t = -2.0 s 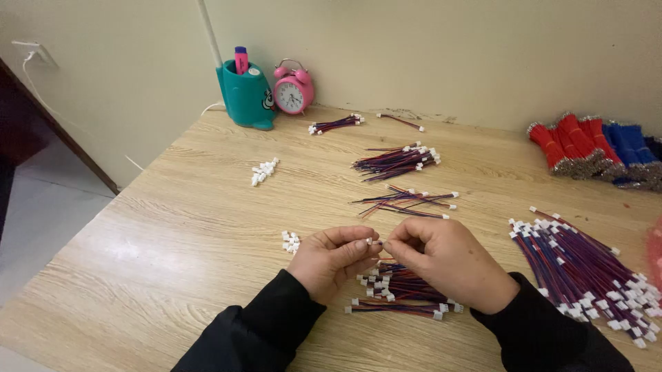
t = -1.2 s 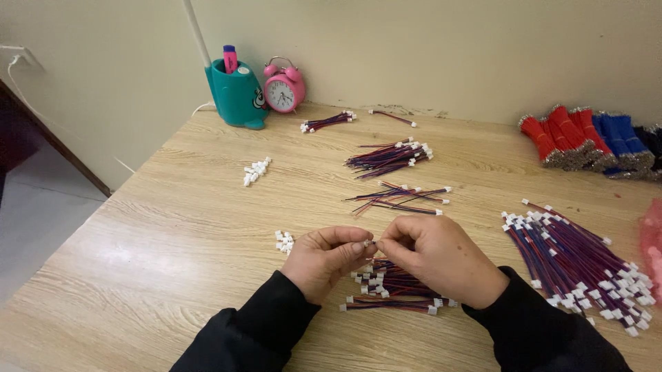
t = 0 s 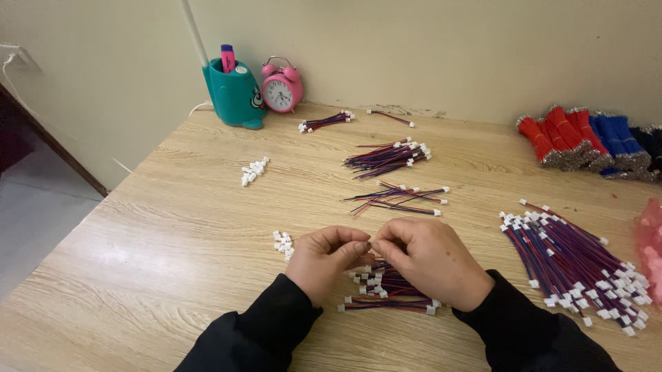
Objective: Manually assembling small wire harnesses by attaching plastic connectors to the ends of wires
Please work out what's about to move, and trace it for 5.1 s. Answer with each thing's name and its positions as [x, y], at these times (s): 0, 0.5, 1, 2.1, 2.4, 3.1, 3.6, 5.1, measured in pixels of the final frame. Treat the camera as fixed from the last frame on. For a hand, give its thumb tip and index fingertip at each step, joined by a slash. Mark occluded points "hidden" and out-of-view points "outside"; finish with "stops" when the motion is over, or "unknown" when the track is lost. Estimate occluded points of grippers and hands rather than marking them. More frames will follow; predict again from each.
red, blue and black wire harness: [374, 248] [383, 235] [374, 237] [378, 237] [381, 239] [407, 251] [407, 251] hidden
red, blue and black wire harness: [414, 193] [414, 193] [414, 193] [414, 193] [414, 193] [416, 195] [417, 187] [370, 239]
small white plastic connector: [367, 245] [359, 233] [359, 236] [362, 236] [365, 238] [377, 253] [377, 253] hidden
left hand: [363, 246]/[363, 239] [354, 234]/[355, 226] [355, 236]/[358, 229] [356, 235]/[360, 229] [359, 237]/[361, 231] [371, 250]/[377, 247] [362, 239]/[370, 228] [361, 241]/[363, 247]
right hand: [376, 244]/[382, 251] [367, 241]/[368, 243] [376, 240]/[382, 243] [371, 236]/[379, 244] [372, 240]/[378, 244] [443, 194]/[442, 195] [449, 183]/[447, 190] [368, 241]/[375, 240]

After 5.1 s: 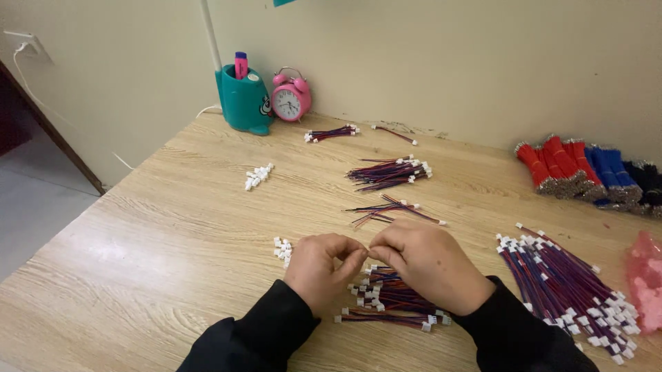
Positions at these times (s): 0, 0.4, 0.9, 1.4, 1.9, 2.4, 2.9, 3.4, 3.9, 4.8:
left hand: [363, 253]/[364, 259] [350, 235]/[357, 236] [355, 238]/[356, 244] [349, 237]/[352, 234] [311, 269]/[307, 255] [335, 242]/[332, 244] [349, 238]/[353, 243] [351, 240]/[353, 244] [353, 244]/[355, 251] [353, 242]/[355, 249]
right hand: [370, 253]/[376, 253] [379, 239]/[385, 250] [377, 237]/[377, 243] [375, 238]/[370, 246] [381, 240]/[378, 244] [376, 245]/[379, 256] [374, 245]/[383, 257] [376, 244]/[383, 257] [375, 250]/[381, 261] [374, 250]/[376, 264]

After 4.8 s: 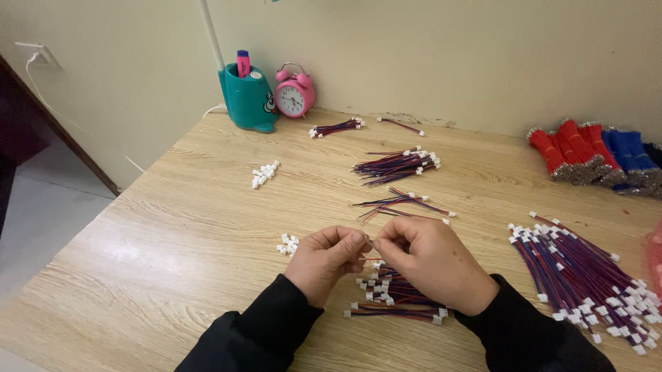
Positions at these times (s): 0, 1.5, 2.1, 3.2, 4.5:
left hand: [359, 236]/[362, 243] [362, 238]/[364, 240] [351, 229]/[355, 229] [363, 242]/[365, 240] [357, 238]/[358, 229]

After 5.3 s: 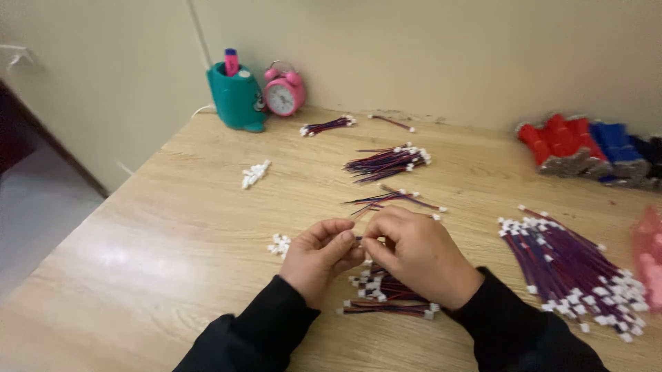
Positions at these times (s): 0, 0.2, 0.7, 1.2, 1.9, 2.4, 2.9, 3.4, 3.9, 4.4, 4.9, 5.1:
red, blue and black wire harness: [372, 240] [403, 257] [403, 257] [403, 257] [403, 257] hidden hidden hidden hidden hidden hidden hidden
red, blue and black wire harness: [413, 198] [413, 198] [413, 198] [395, 195] [385, 225] [369, 246] [368, 237] [363, 238] [366, 238] stops
small white plastic connector: [356, 239] [373, 258] [373, 258] [373, 258] [373, 258] hidden hidden hidden hidden hidden hidden hidden
left hand: [350, 237]/[349, 228] [366, 250]/[369, 247] [367, 252]/[370, 249] [359, 237]/[359, 220] [346, 231]/[347, 242] [361, 245]/[362, 253] [356, 240]/[354, 241] [350, 234]/[347, 240] [348, 231]/[353, 236] [351, 235]/[352, 241] [296, 235]/[292, 226] [301, 258]/[302, 240]
right hand: [366, 241]/[374, 245] [431, 190]/[429, 189] [434, 203]/[438, 199] [422, 198]/[419, 198] [428, 216]/[422, 221] [369, 247]/[371, 252] [374, 238]/[378, 245] [367, 238]/[371, 247] [371, 236]/[378, 248] [369, 241]/[374, 251] stops

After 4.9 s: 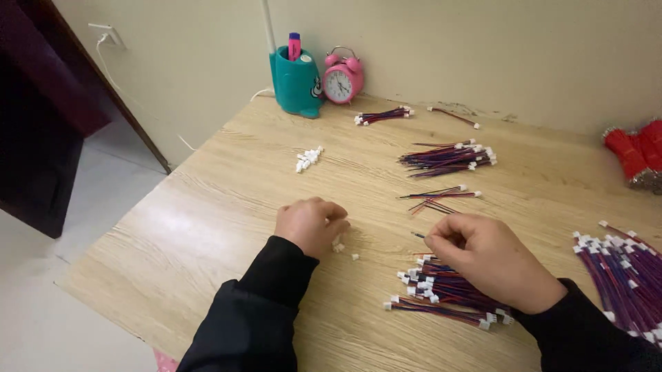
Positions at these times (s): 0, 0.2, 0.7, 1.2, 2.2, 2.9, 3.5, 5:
red, blue and black wire harness: [425, 239] [425, 239] [425, 239] [424, 242] [426, 237] [422, 236] [425, 233] [461, 261]
red, blue and black wire harness: [445, 209] [445, 209] [445, 209] [445, 209] [445, 209] [445, 209] hidden [457, 215]
small white plastic connector: hidden hidden hidden [403, 232] [408, 231] [410, 230] [404, 229] [427, 257]
left hand: [346, 223]/[342, 214] [350, 246]/[352, 229] [362, 248]/[357, 247] [399, 224]/[407, 223] [403, 227]/[408, 230] [402, 225]/[406, 229] [399, 225]/[398, 215] [421, 248]/[424, 247]
right hand: [431, 243]/[431, 246] [430, 241]/[432, 249] [429, 244]/[430, 247] [428, 243]/[433, 256] [433, 239]/[437, 251] [426, 235]/[429, 245] [429, 238]/[435, 243] [485, 227]/[496, 230]

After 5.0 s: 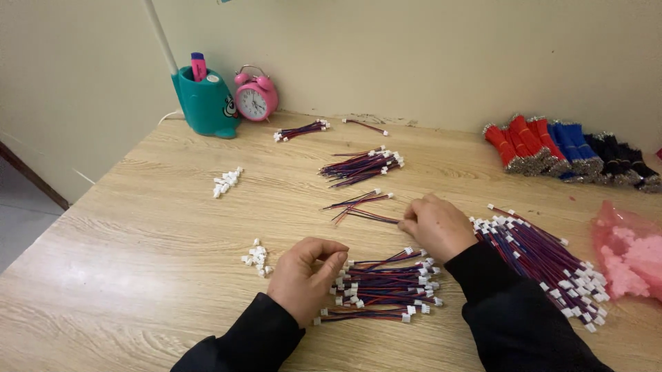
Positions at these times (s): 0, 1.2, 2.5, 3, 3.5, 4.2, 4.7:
red, blue and black wire harness: [376, 217] [343, 243] [346, 240] [341, 240] [339, 247] [345, 239] [344, 242]
left hand: [343, 255]/[346, 254] [338, 247]/[346, 246] [333, 243]/[333, 240] [327, 240]/[328, 246] [326, 247]/[329, 252] [271, 241]/[254, 247] [262, 241]/[251, 232]
right hand: [400, 225]/[410, 226] [336, 238]/[337, 238] [353, 237]/[354, 244] [345, 238]/[352, 250] [345, 249]/[349, 259] [348, 237]/[353, 248] [346, 239]/[351, 251]

